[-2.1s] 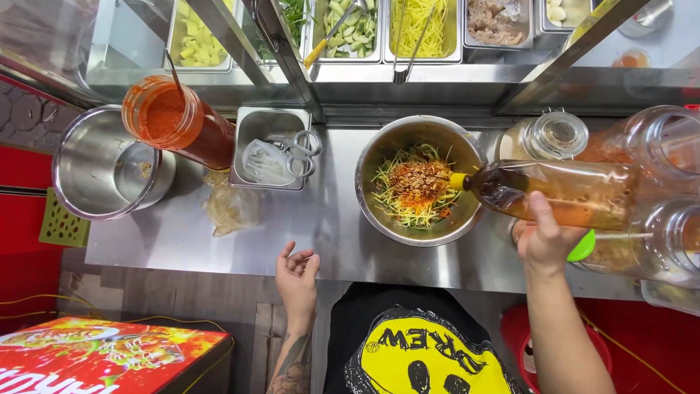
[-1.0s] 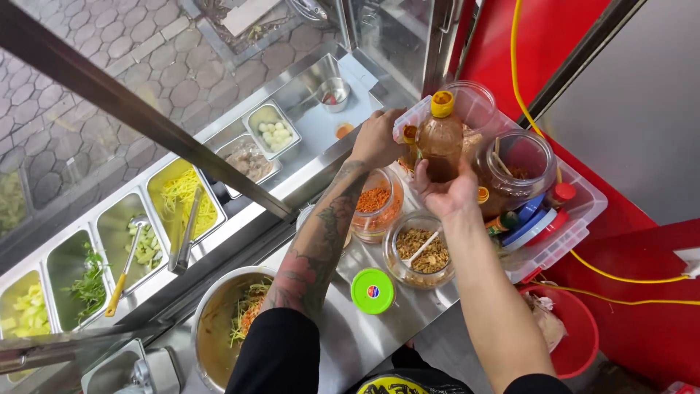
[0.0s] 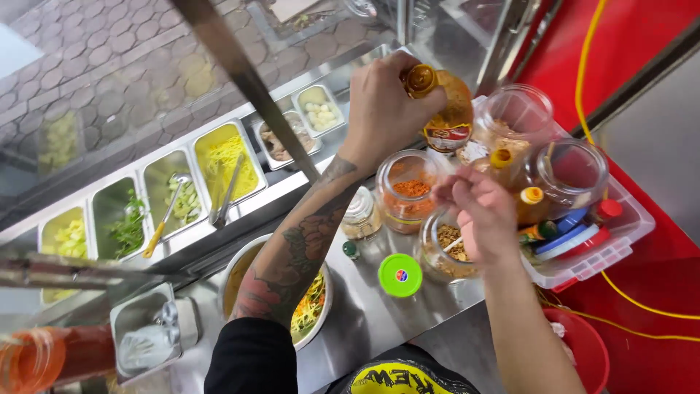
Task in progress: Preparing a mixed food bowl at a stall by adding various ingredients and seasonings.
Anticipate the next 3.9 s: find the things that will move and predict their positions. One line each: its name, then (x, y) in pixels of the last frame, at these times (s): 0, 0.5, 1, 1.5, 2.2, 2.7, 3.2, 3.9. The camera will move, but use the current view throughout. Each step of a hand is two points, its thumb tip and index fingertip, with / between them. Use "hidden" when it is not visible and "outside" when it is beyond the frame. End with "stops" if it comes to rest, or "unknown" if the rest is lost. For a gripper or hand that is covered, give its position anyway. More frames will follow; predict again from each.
labelled bottle of dark sauce with yellow cap: (443, 109) (253, 308) (321, 333) (323, 334) (348, 264) hidden hidden hidden
left hand: (434, 89)/(417, 73) (224, 299)/(217, 276) outside outside/(194, 392) (233, 363)/(227, 349) (241, 386)/(225, 378) outside outside
right hand: (460, 182)/(454, 174) (264, 319)/(271, 262) (315, 342)/(315, 302) (320, 345)/(324, 314) (345, 282)/(356, 232) unknown

